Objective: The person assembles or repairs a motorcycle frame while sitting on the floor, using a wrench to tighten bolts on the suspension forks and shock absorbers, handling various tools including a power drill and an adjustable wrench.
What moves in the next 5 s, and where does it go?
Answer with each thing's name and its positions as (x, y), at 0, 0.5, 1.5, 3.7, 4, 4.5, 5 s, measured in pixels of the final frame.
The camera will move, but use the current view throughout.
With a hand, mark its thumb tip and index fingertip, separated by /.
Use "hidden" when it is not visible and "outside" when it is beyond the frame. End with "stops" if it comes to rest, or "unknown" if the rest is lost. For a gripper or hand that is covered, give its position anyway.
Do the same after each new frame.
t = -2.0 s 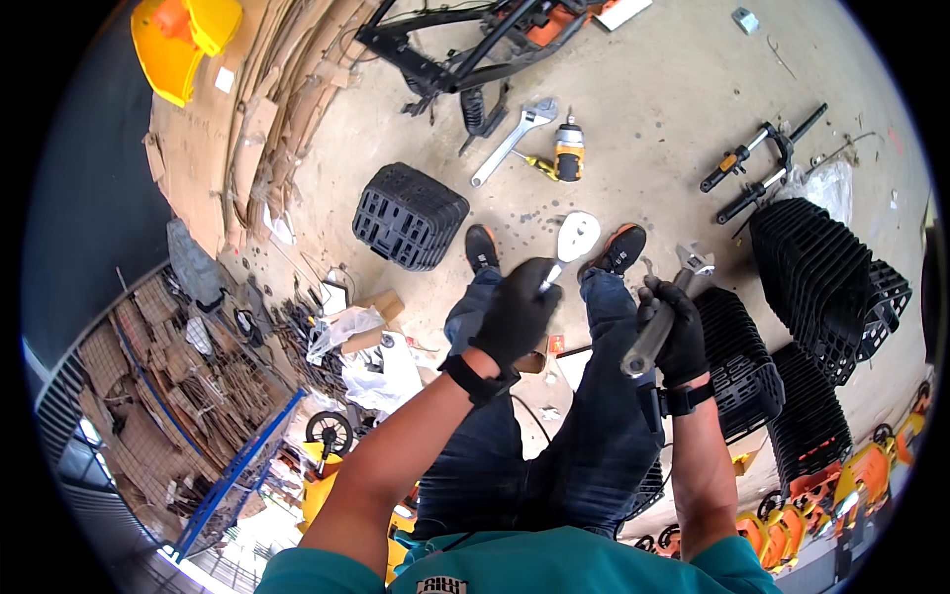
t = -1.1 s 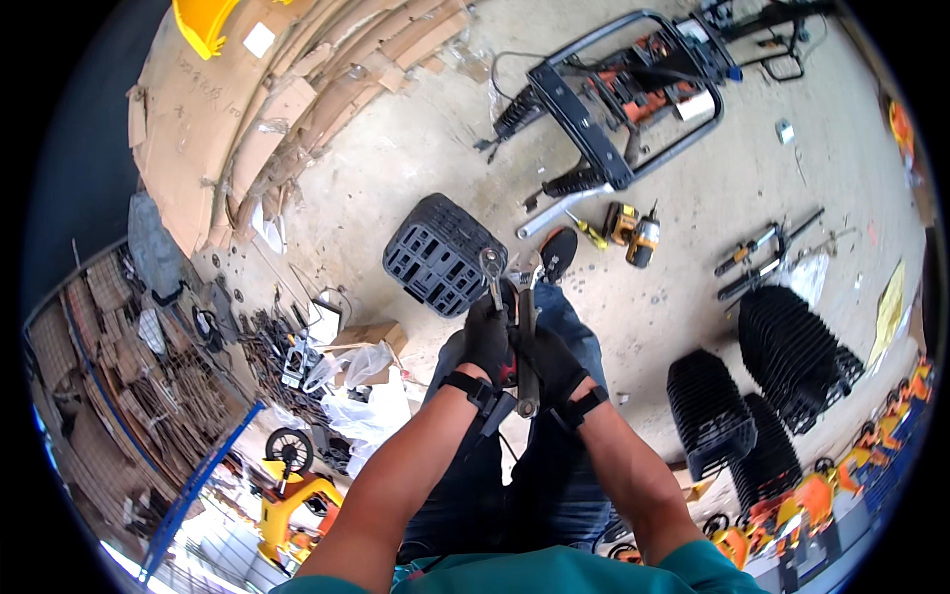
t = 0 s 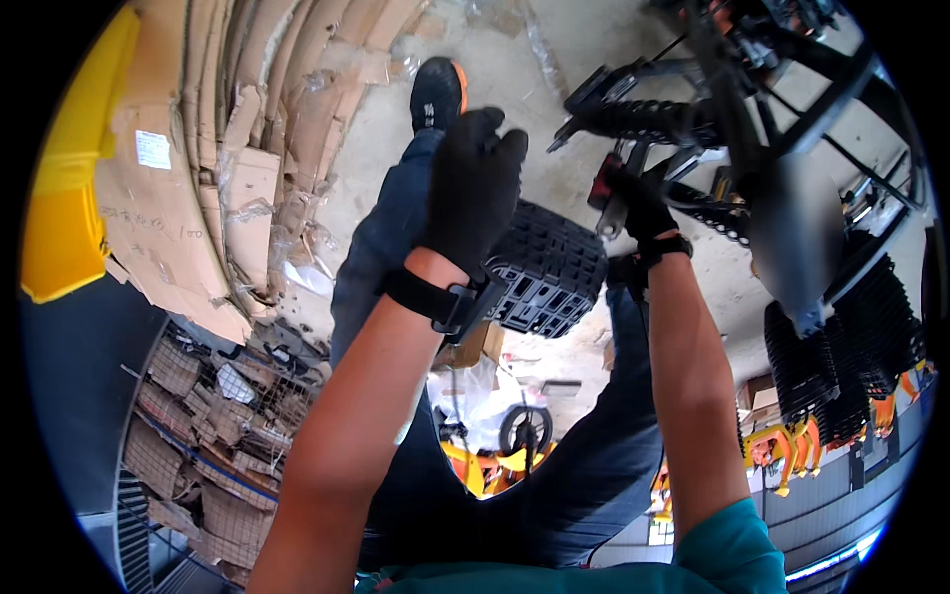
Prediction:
red-handled ratchet wrench with socket: (612, 163) (591, 171) (585, 143) stops
dark-handled adjustable wrench: (623, 190) (603, 205) (611, 176) stops
small silver open-end wrench: hidden hidden hidden (609, 169) (607, 178) (602, 193) (573, 156)
black plastic crate: (540, 272) (540, 272) (523, 273) (499, 253) stops
left hand: (520, 142)/(509, 129) (565, 86)/(557, 63) (570, 52)/(574, 40) (541, 90)/(537, 80) (556, 110)/(568, 99) (554, 140)/(541, 136) (565, 171)/(561, 166)
right hand: (605, 168)/(602, 167) (587, 187)/(586, 186) (521, 294)/(546, 249) (603, 189)/(601, 191) (610, 181)/(615, 171) (579, 218)/(584, 216) (585, 166)/(589, 155)

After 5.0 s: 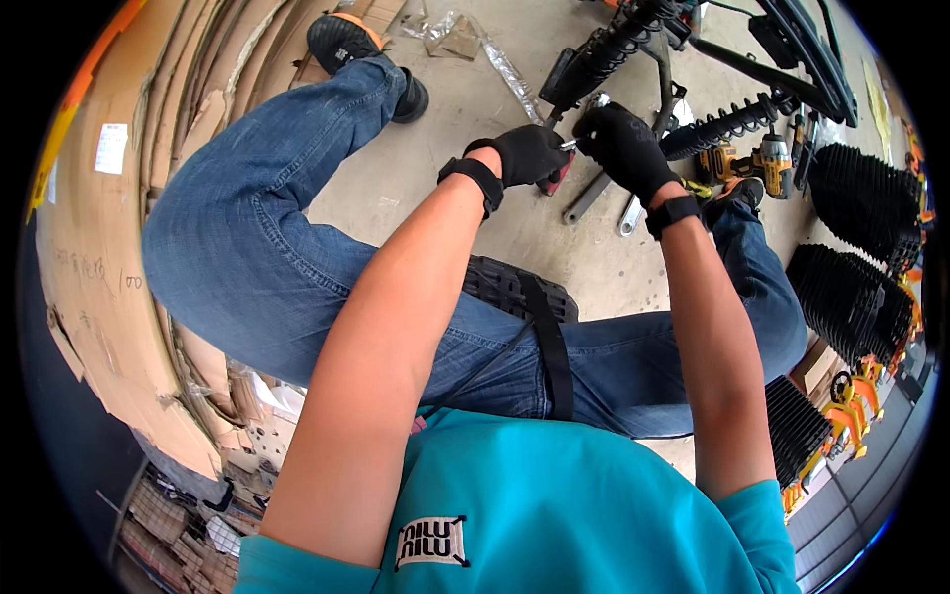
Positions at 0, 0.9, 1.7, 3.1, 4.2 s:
red-handled ratchet wrench with socket: (561, 166) (561, 166) (561, 166) (567, 143) (682, 174)
small silver open-end wrench: (567, 146) (533, 99) (540, 96) (527, 116) (529, 107)
left hand: (566, 159)/(559, 162) (520, 103)/(516, 105) (534, 115)/(524, 108) (540, 139)/(528, 123) (540, 134)/(527, 119)
right hand: (587, 140)/(586, 129) (578, 187)/(577, 190) (574, 188)/(575, 191) (556, 145)/(571, 150) (677, 147)/(666, 141)

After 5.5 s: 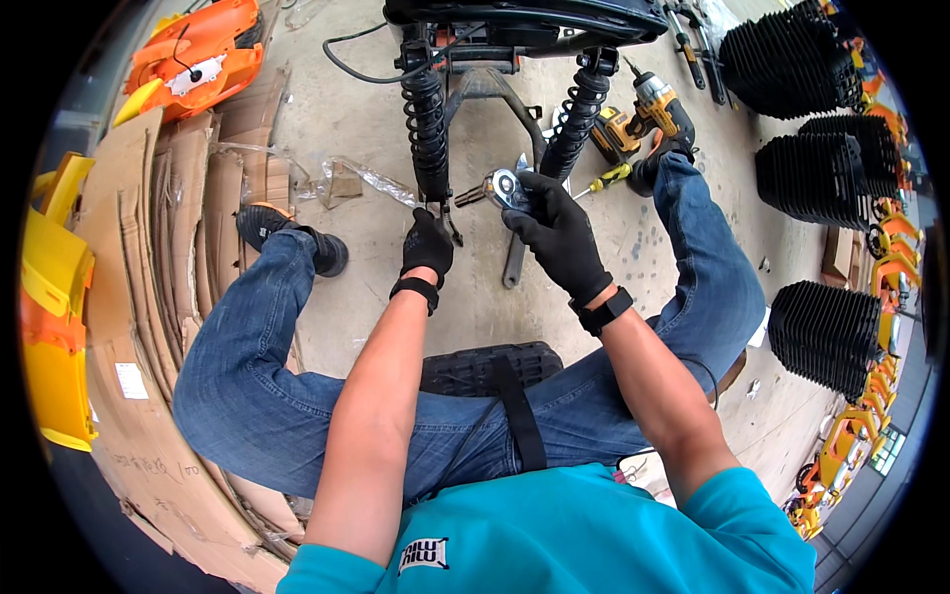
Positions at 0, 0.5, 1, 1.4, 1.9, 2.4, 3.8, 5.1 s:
red-handled ratchet wrench with socket: (531, 217) (545, 240) (520, 260) (505, 256) (505, 250) (502, 245) (497, 258) (513, 246)
right hand: (510, 217)/(520, 179) (540, 190)/(532, 189) (513, 211)/(511, 214) (502, 211)/(505, 203) (503, 213)/(509, 198) (500, 214)/(508, 194) (493, 234)/(499, 219) (500, 212)/(513, 202)

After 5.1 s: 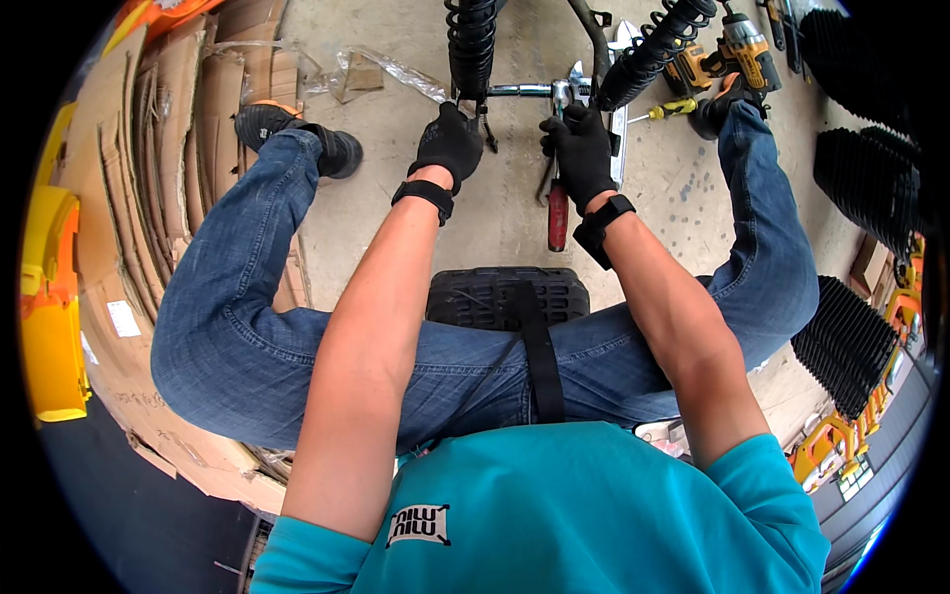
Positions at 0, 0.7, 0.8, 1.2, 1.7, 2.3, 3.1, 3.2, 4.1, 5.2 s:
red-handled ratchet wrench with socket: (560, 163) (540, 166) (535, 165) (543, 178) (550, 179) (548, 192) (552, 171) (551, 169) (547, 149) (588, 169)
right hand: (547, 121)/(563, 112) (538, 134)/(543, 129) (537, 134)/(540, 131) (544, 137)/(540, 139) (547, 135)/(543, 136) (544, 140)/(524, 139) (566, 113)/(551, 118) (564, 112)/(552, 117) (562, 108)/(546, 113) (552, 115)/(555, 141)

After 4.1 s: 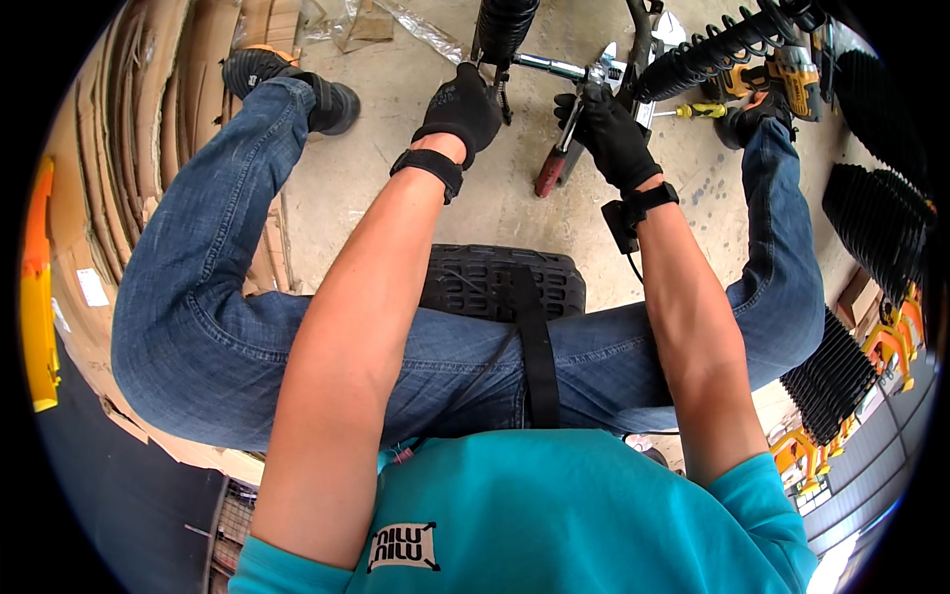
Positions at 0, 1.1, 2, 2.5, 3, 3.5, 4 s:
red-handled ratchet wrench with socket: (568, 131) (611, 160) (633, 144) (617, 161) (566, 186) (553, 204) (564, 195)
small silver open-end wrench: (477, 62) (490, 67) (489, 68) (481, 73) (442, 91) (467, 112) hidden
left hand: (490, 93)/(472, 81) (493, 104)/(484, 92) (490, 106)/(481, 93) (506, 93)/(475, 95) (460, 100)/(464, 106) (485, 116)/(495, 112) (539, 173)/(530, 172)
right hand: (592, 89)/(572, 91) (582, 95)/(579, 124) (587, 88)/(595, 112) (587, 113)/(590, 137) (543, 152)/(550, 158) (532, 159)/(530, 166) (568, 157)/(574, 158)

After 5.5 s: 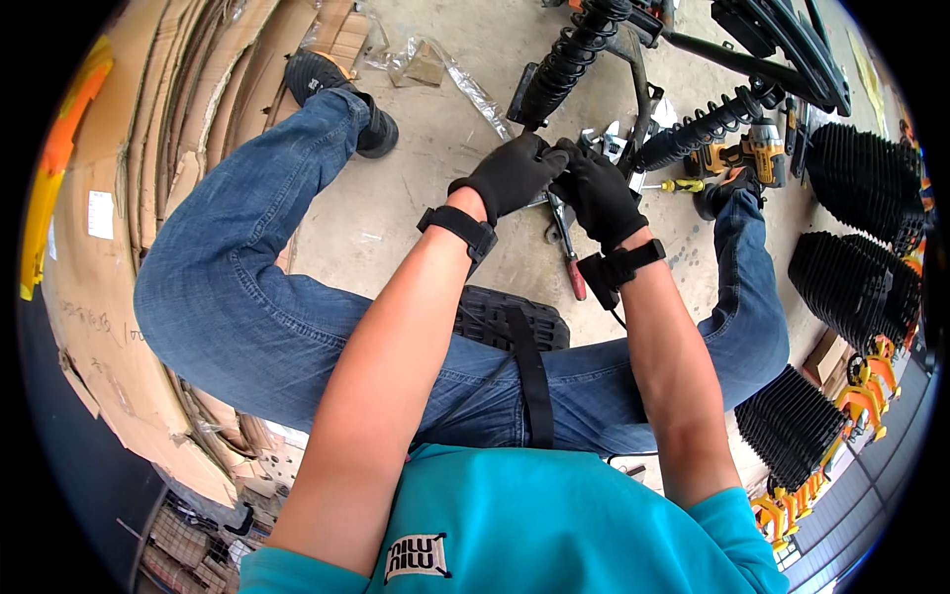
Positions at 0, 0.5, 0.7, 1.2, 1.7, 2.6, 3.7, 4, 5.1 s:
red-handled ratchet wrench with socket: (567, 244) (567, 244) (567, 244) (567, 244) (567, 244) (567, 244) (567, 244) (565, 236) (505, 215)
small silver open-end wrench: (552, 154) (488, 129) (497, 123) hidden hidden (510, 121) hidden hidden hidden
left hand: (556, 158)/(545, 161) (481, 138)/(473, 141) (481, 132)/(478, 129) (493, 108)/(492, 108) (506, 103)/(499, 97) (514, 146)/(504, 135) (514, 221)/(501, 229) (502, 216)/(499, 219) (466, 140)/(458, 149)
right hand: (564, 149)/(552, 153) (579, 178)/(571, 185) (580, 184)/(573, 190) (575, 189)/(566, 192) (571, 184)/(564, 191) (567, 204)/(564, 213) (564, 217)/(570, 219) (550, 237)/(569, 238) (492, 210)/(501, 196)

